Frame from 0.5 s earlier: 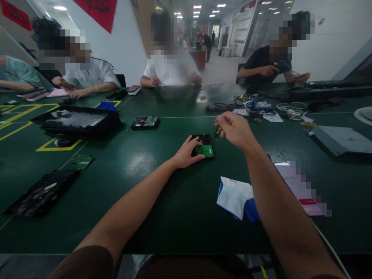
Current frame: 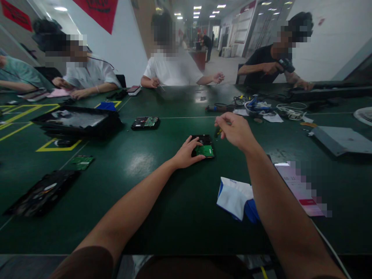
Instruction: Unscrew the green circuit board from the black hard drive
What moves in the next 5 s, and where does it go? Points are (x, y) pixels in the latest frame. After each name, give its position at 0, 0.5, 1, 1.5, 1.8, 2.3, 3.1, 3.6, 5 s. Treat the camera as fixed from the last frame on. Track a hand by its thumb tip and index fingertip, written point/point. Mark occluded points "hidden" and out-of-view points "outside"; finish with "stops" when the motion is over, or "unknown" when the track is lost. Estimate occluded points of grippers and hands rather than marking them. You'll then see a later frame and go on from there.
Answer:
right hand: (215, 117)/(216, 124) (216, 118)/(216, 123) (214, 120)/(215, 124) (213, 120)/(215, 126) (213, 119)/(213, 122) (215, 117)/(212, 123) (215, 120)/(216, 126) (214, 121)/(214, 126) (222, 135)/(218, 134)

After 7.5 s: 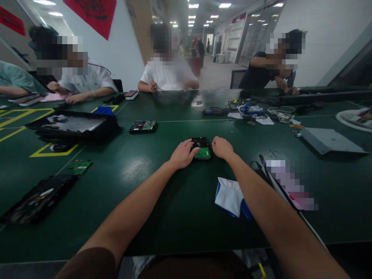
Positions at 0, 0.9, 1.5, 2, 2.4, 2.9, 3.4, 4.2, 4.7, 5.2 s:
black hard drive with green circuit board: (200, 149) (199, 157) (203, 159) (203, 161) (203, 161) (203, 161) (203, 158) (200, 162) stops
yellow and black screwdriver: (214, 143) (220, 148) (221, 148) (221, 149) (221, 152) (222, 153) (225, 146) (216, 133) (187, 130) (186, 130)
left hand: (198, 147)/(195, 143) (189, 144)/(187, 142) (197, 151)/(196, 142) (196, 171)/(200, 148) (196, 171)/(200, 150) (196, 171)/(200, 150) (198, 170)/(197, 150) (202, 149)/(200, 137) (193, 134)/(191, 126) (192, 133)/(190, 127)
right hand: (213, 143)/(214, 143) (218, 146)/(219, 147) (217, 147)/(217, 147) (218, 148)/(218, 149) (217, 152)/(217, 153) (218, 154)/(217, 155) (225, 147)/(221, 139) (209, 135)/(215, 126) (203, 137)/(205, 131) (203, 151)/(206, 147)

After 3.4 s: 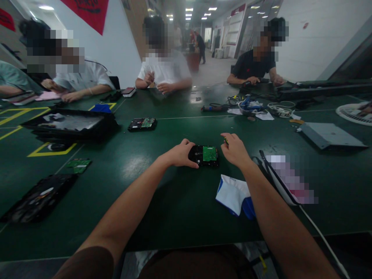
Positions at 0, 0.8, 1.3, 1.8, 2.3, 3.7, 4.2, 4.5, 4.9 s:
black hard drive with green circuit board: (203, 155) (200, 158) (200, 158) (200, 158) (198, 158) (196, 157) stops
yellow and black screwdriver: (226, 142) (216, 129) (187, 127) (186, 127) (186, 127) (189, 117) (188, 120) stops
left hand: (198, 167)/(197, 146) (203, 145)/(199, 133) (192, 131)/(190, 123) (192, 130)/(189, 123) (191, 130)/(189, 124) (193, 120)/(192, 104) (193, 124)/(191, 109) stops
right hand: (225, 143)/(221, 135) (209, 131)/(215, 122) (203, 134)/(205, 128) (203, 148)/(206, 144) (201, 148)/(204, 144) (196, 145)/(199, 143) stops

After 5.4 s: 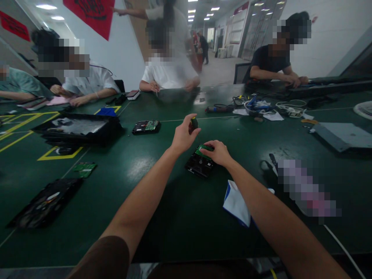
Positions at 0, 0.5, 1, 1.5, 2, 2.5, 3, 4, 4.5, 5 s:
left hand: (198, 130)/(196, 115) (200, 130)/(198, 116) (203, 130)/(201, 119) (206, 131)/(203, 121) (204, 130)/(204, 117) (204, 130)/(204, 119) (203, 128)/(205, 116) (204, 122)/(206, 120) (201, 119)/(200, 120) (196, 119)/(198, 121)

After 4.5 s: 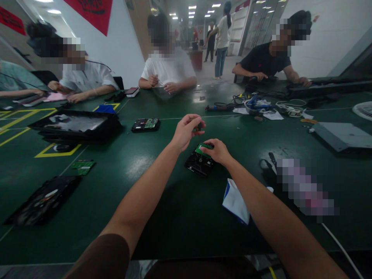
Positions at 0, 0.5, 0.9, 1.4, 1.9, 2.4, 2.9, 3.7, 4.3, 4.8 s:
left hand: (201, 117)/(201, 118) (196, 117)/(198, 119) (198, 116)/(198, 118) (194, 117)/(195, 120) (192, 117)/(195, 118) (197, 116)/(198, 119) (193, 117)/(196, 120) (194, 118)/(196, 120) (195, 116)/(196, 119) (195, 114)/(194, 116)

